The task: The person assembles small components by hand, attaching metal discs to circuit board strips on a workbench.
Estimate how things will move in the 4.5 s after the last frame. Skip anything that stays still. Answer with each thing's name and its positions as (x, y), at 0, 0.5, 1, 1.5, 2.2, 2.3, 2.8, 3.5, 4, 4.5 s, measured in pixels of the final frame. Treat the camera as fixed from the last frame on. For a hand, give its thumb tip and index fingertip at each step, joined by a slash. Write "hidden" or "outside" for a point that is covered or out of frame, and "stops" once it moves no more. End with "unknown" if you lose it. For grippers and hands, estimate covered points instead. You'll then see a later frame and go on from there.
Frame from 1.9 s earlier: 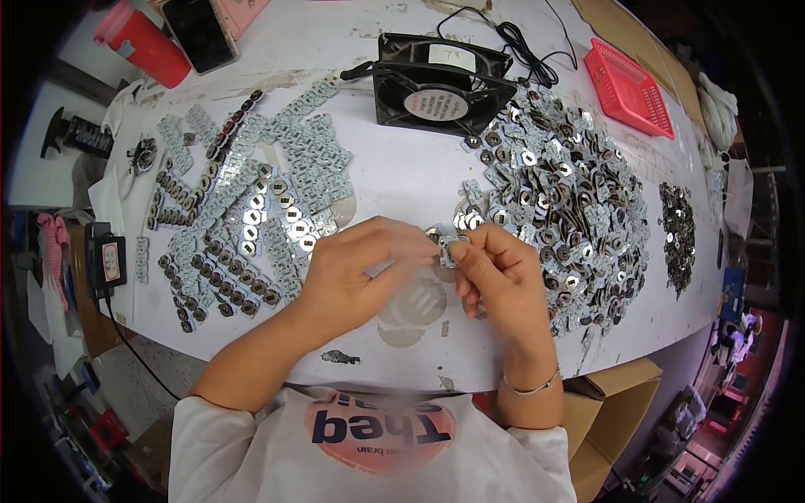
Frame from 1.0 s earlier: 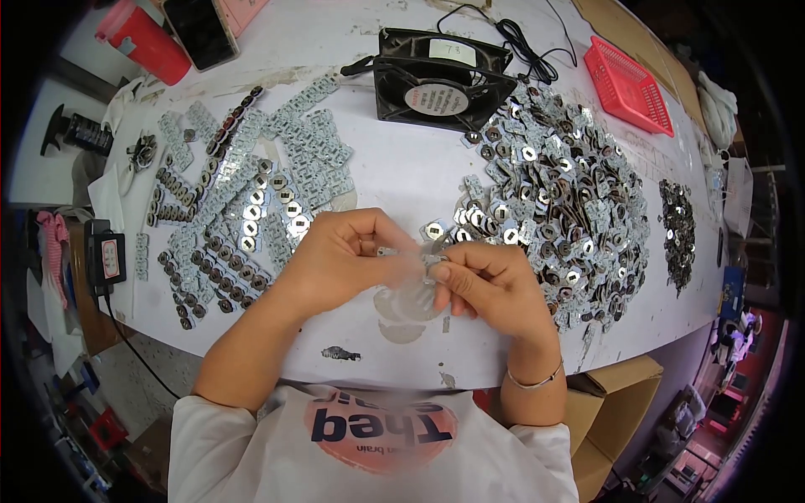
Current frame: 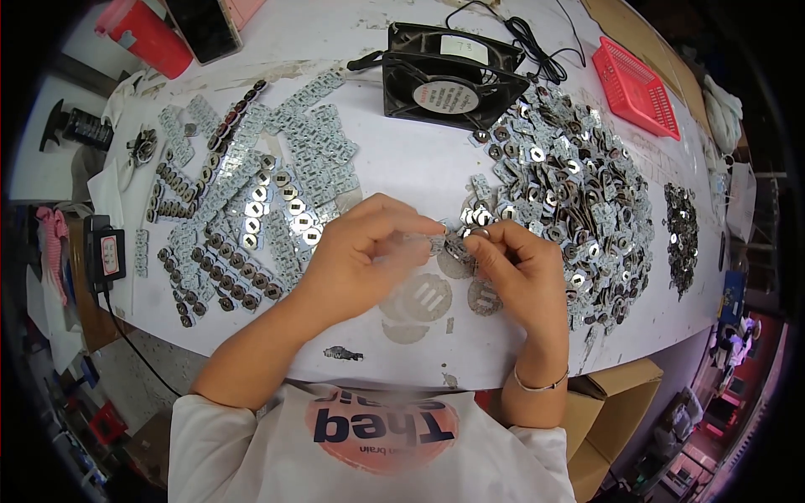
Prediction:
circuit board strip: (434, 244) (443, 262) (442, 245) (436, 246) (442, 264) (442, 256) hidden hidden hidden hidden
circuit board strip: hidden hidden hidden hidden hidden hidden hidden (388, 211) (406, 257) (402, 258)
metal coin cell disc: (473, 233) (463, 249) (456, 235) (457, 240) (453, 254) (453, 245) (501, 231) (476, 223) (457, 247) (447, 254)
left hand: (422, 252)/(431, 231) (422, 278)/(427, 266) (416, 245)/(424, 230) (418, 253)/(430, 232) (414, 267)/(429, 248) (419, 268)/(430, 248) (417, 248)/(424, 223) (385, 227)/(392, 202) (413, 271)/(418, 249) (401, 269)/(403, 252)
right hand: (474, 245)/(472, 250) (459, 260)/(453, 280) (457, 243)/(452, 260) (468, 252)/(462, 259) (455, 260)/(447, 271) (455, 256)/(447, 269) (493, 240)/(495, 253) (481, 236)/(471, 238) (466, 255)/(457, 263) (449, 266)/(448, 277)

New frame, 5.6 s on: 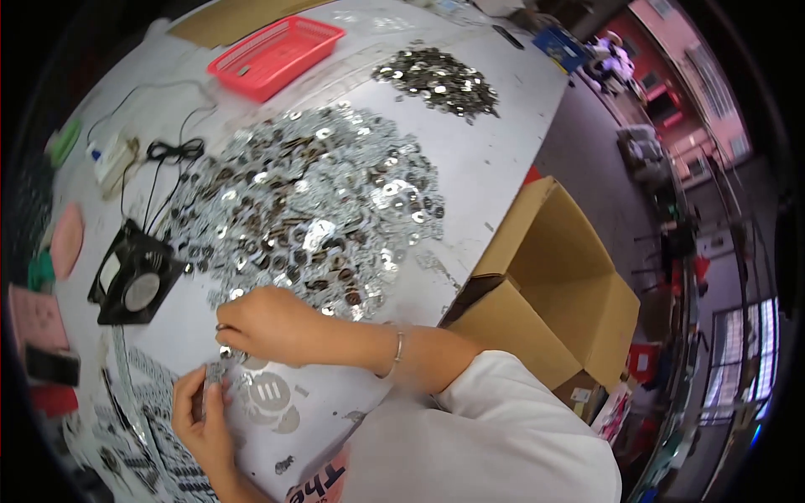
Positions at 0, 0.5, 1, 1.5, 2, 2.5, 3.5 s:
circuit board strip: (214, 375) (211, 392) (201, 397) (213, 368) (220, 376) (250, 356) (234, 340)
metal coin cell disc: (223, 328) (217, 375) (200, 373) (217, 349) (234, 325) hidden hidden
left hand: (214, 387)/(201, 370) (203, 394)/(196, 387) (196, 401)/(186, 393) (215, 387)/(204, 380) (227, 375)/(215, 358) (240, 369)/(232, 358) (221, 364)/(215, 358)
right hand: (226, 335)/(238, 328) (228, 380)/(244, 383) (210, 378)/(222, 375) (227, 365)/(238, 364) (241, 334)/(251, 335) (250, 340)/(272, 349) (235, 313)/(249, 325)

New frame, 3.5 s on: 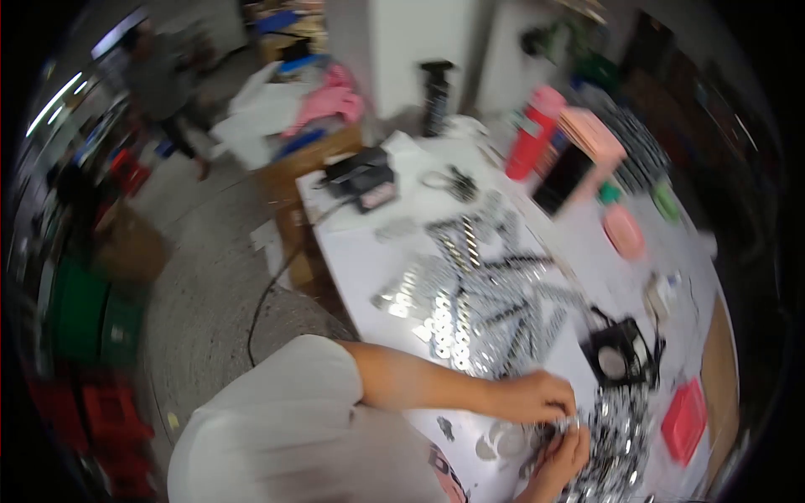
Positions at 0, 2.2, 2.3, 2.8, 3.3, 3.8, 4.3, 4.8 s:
circuit board strip: (565, 425) (554, 413) (553, 415) (541, 414) (553, 415) (553, 418) (543, 417) (553, 419)
left hand: (560, 417)/(565, 413) (543, 406)/(556, 402) (539, 410)/(552, 408) (534, 410)/(540, 403) (544, 412)/(552, 406) (541, 413)/(550, 410) (535, 412)/(548, 408) (545, 414)/(553, 411)
right hand: (574, 423)/(563, 432) (557, 421)/(548, 426) (559, 420)/(550, 426) (545, 430)/(541, 425) (557, 422)/(548, 424) (558, 421)/(549, 427) (546, 428)/(539, 426) (554, 423)/(544, 432)

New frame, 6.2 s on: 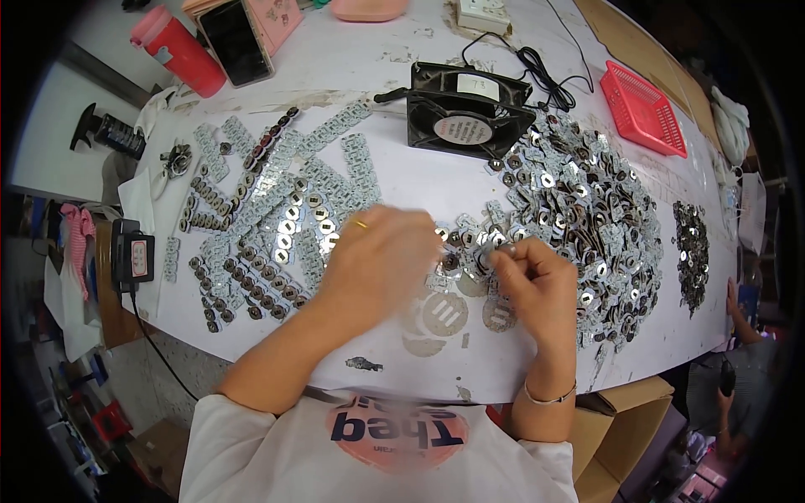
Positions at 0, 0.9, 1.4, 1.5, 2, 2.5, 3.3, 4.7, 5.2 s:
circuit board strip: (330, 185) (316, 222) (400, 192) (408, 185) (411, 205) (400, 220) (388, 245) (391, 255) (434, 256)
metal coin cell disc: (501, 250) (426, 258) hidden hidden hidden hidden (466, 237) hidden hidden
left hand: (420, 257)/(436, 241) (333, 222)/(339, 187) (419, 214)/(408, 174) (426, 208)/(414, 179) (427, 221)/(421, 192) (422, 238)/(411, 211) (398, 247)/(399, 233) (373, 256)/(371, 247) (431, 267)/(444, 254)
right hand: (501, 255)/(504, 266) (429, 267)/(429, 256) (396, 271)/(397, 262) (401, 270)/(401, 261) (407, 264)/(400, 253) (416, 257)/(419, 247) (467, 249)/(470, 252) (438, 274)/(443, 281) (471, 257)/(478, 264)

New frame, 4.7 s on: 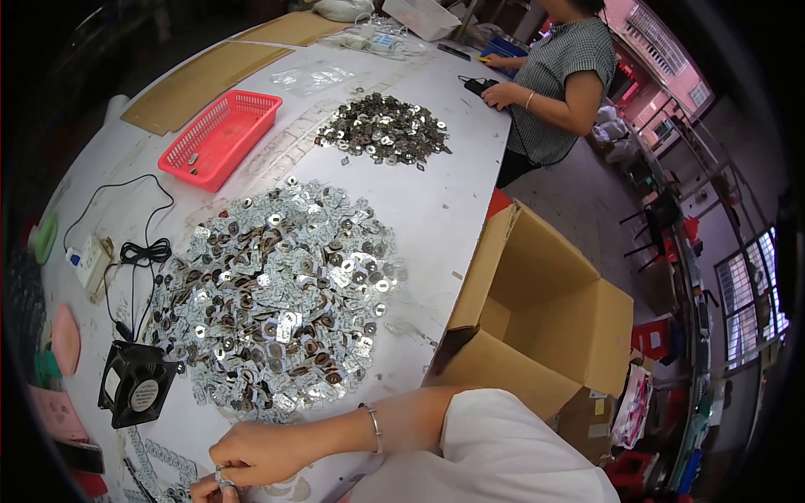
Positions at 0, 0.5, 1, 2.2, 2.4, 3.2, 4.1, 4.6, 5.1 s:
circuit board strip: (223, 480) (222, 465) (223, 435) (215, 464) (215, 453) (216, 458) (216, 472) (224, 490) (225, 490)
metal coin cell disc: hidden hidden hidden (214, 443) (214, 437) (214, 437) (227, 458) hidden hidden
left hand: (228, 483)/(221, 481) (231, 468)/(220, 461) (227, 459)/(214, 452) (220, 465)/(212, 464) (222, 460)/(214, 454) (221, 463)/(212, 456) (217, 473)/(211, 468) (230, 489)/(220, 479) (237, 487)/(227, 479)
right hand: (230, 476)/(241, 469) (230, 441)/(240, 435) (229, 428)/(240, 428) (221, 441)/(228, 438) (221, 442)/(235, 437) (217, 439)/(233, 436) (239, 462)/(252, 458) (244, 477)/(260, 477) (249, 479)/(262, 474)

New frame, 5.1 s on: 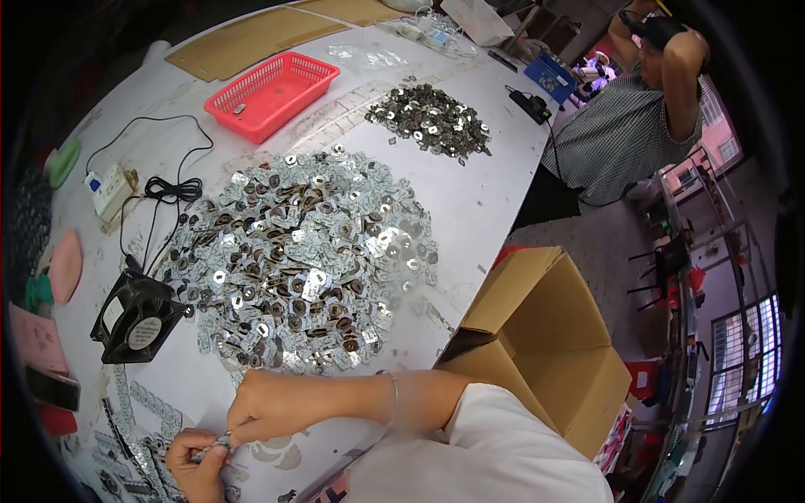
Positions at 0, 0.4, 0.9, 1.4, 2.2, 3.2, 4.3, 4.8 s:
circuit board strip: (210, 448) (221, 426) (219, 421) (196, 420) (193, 423) (207, 423) (211, 402) (185, 392)
metal coin cell disc: hidden hidden (225, 397) (197, 350) (468, 349) (213, 396) hidden (197, 364)
left hand: (221, 447)/(212, 437) (223, 431)/(218, 428) (216, 427)/(205, 418) (204, 420)/(194, 409) (193, 424)/(180, 410) (214, 420)/(205, 406) (216, 414)/(205, 408) (194, 393)/(178, 380)
right hand: (241, 439)/(254, 435) (232, 403)/(243, 404) (229, 402)/(240, 408) (201, 363)/(210, 356) (472, 354)/(475, 349) (218, 402)/(224, 397) (226, 388)/(228, 391) (203, 374)/(218, 366)

